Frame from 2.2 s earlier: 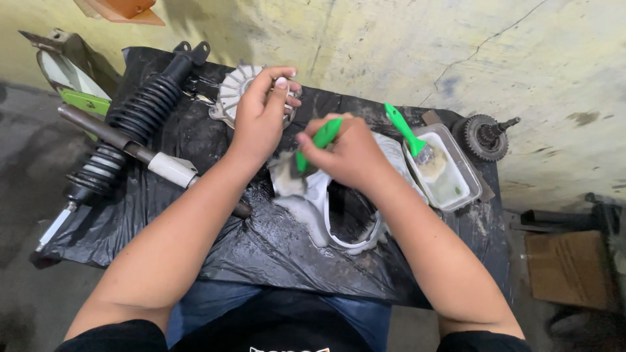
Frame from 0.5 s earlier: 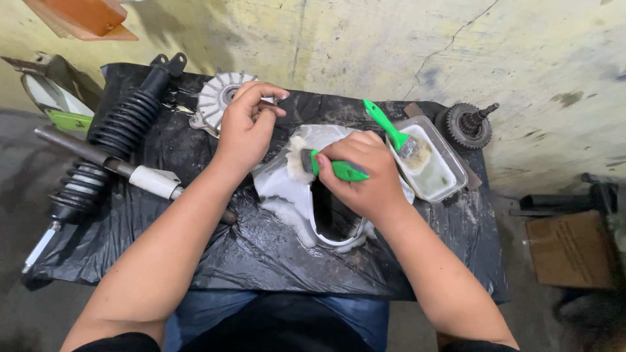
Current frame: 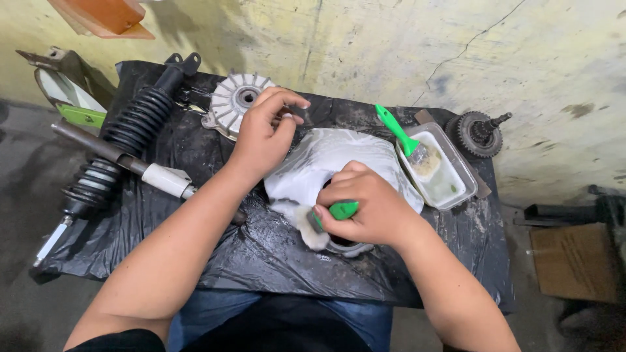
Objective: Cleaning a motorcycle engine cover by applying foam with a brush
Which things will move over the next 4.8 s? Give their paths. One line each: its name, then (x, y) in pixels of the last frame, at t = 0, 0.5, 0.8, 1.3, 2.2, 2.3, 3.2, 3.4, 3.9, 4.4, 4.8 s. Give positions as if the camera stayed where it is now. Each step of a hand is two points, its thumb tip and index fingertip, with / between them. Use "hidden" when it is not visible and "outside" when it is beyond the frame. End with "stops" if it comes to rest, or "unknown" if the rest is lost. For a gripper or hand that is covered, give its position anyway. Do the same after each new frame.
green-handled paintbrush: (329, 215) (314, 203) (305, 206) (320, 143) (385, 128) (403, 132) (424, 160) (404, 153) (348, 138) (408, 113) (339, 108)
left hand: (285, 118)/(306, 105) (279, 109)/(298, 99) (277, 106)/(296, 100) (274, 99)/(290, 95) (296, 108)/(304, 100) (302, 117)/(312, 111) (309, 121)/(318, 117) (309, 122)/(318, 117) (302, 117)/(311, 111) (309, 128)/(317, 118) (294, 112)/(299, 99)
right hand: (314, 207)/(322, 215) (298, 198)/(310, 205) (290, 205)/(297, 206) (309, 133)/(318, 138) (382, 106)/(398, 136) (402, 110)/(416, 140) (421, 141)/(430, 167) (403, 129)/(405, 160) (345, 117)/(336, 136) (406, 86)/(424, 120) (332, 81)/(356, 112)

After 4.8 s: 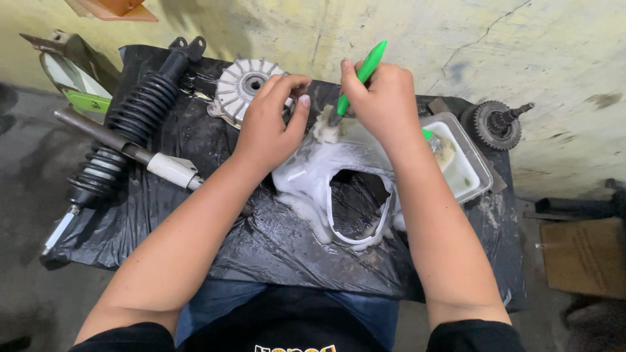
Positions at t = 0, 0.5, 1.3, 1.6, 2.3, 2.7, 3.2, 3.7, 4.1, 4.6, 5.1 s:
green-handled paintbrush: (351, 94) (436, 110) (468, 151) (468, 157) (466, 160) (467, 157) (467, 158) (462, 163) stops
left hand: (304, 99)/(309, 84) (313, 108)/(319, 94) (305, 156)/(311, 135) (303, 152)/(311, 130) (310, 180)/(319, 133) (309, 185)/(322, 131) (310, 180)/(319, 134) (311, 183)/(319, 134) stops
right hand: (345, 65)/(369, 99) (444, 87)/(430, 110) (453, 143)/(442, 147) (455, 143)/(441, 144) (457, 141)/(438, 145) (457, 138)/(439, 144) (456, 139)/(439, 147) (450, 146)/(430, 154) (458, 146)/(435, 157) (448, 151)/(432, 158) (446, 147)/(430, 157)

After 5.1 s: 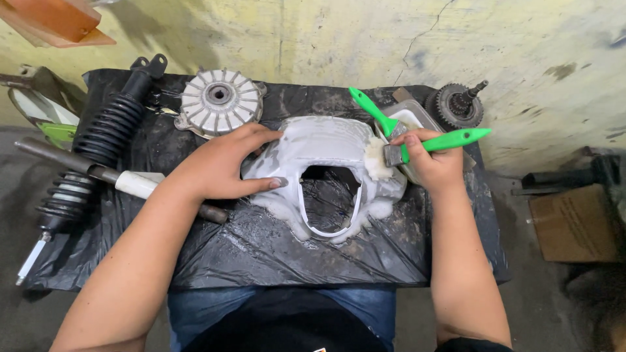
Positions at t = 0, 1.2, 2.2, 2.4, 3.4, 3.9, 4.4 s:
green-handled paintbrush: (425, 147) (424, 135) (424, 133) (424, 135) (429, 136) (394, 149) (426, 137)
right hand: (405, 133)/(393, 144) (410, 129)/(400, 146) (411, 122)/(398, 123) (418, 127)/(398, 142) (415, 119)/(399, 130) (376, 143)/(373, 142) (416, 125)/(398, 142)

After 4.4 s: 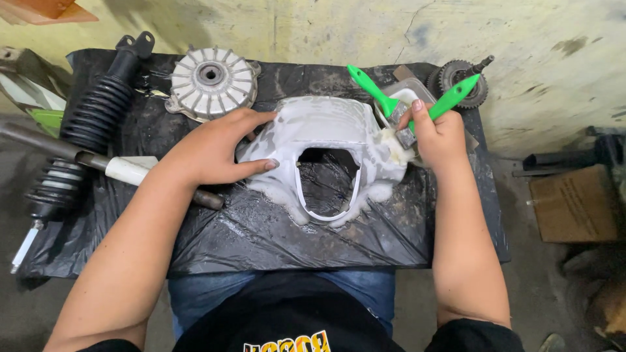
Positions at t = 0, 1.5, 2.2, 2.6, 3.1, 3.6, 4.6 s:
green-handled paintbrush: (427, 116) (421, 123) (424, 118) (426, 128) (419, 135) (421, 133) (410, 145)
right hand: (417, 104)/(399, 123) (404, 109)/(388, 112) (410, 102)/(394, 110) (406, 113)/(391, 121) (398, 117)/(386, 133) (399, 115)/(387, 129) (390, 128)/(376, 147)

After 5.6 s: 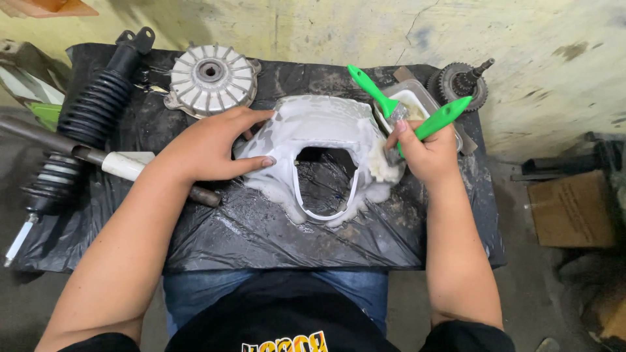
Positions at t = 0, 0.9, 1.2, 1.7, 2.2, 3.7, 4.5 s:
green-handled paintbrush: (419, 135) (426, 130) (403, 148) (395, 161) (398, 156) (405, 150) (417, 136)
right hand: (400, 122)/(388, 146) (404, 116)/(390, 135) (387, 140)/(400, 158) (371, 159)/(372, 175) (372, 156)/(368, 165) (382, 148)/(380, 162) (400, 121)/(394, 137)

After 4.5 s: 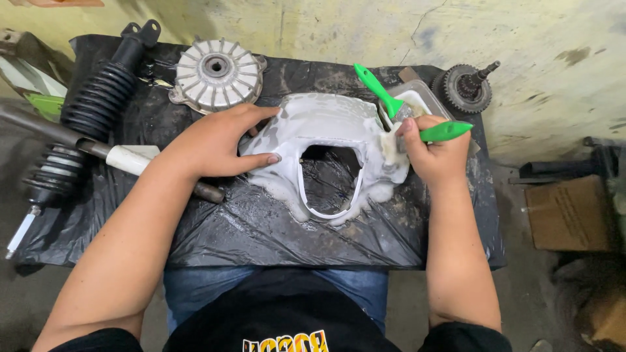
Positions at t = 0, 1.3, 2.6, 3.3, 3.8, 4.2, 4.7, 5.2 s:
green-handled paintbrush: (423, 137) (419, 135) (399, 131) (393, 137) (405, 128) (403, 130) (372, 149) (391, 129)
right hand: (406, 121)/(400, 137) (413, 118)/(398, 124) (409, 117)/(388, 120) (400, 121)/(378, 126) (411, 114)/(398, 121) (411, 116)/(397, 124) (374, 141)/(365, 144) (392, 125)/(384, 124)

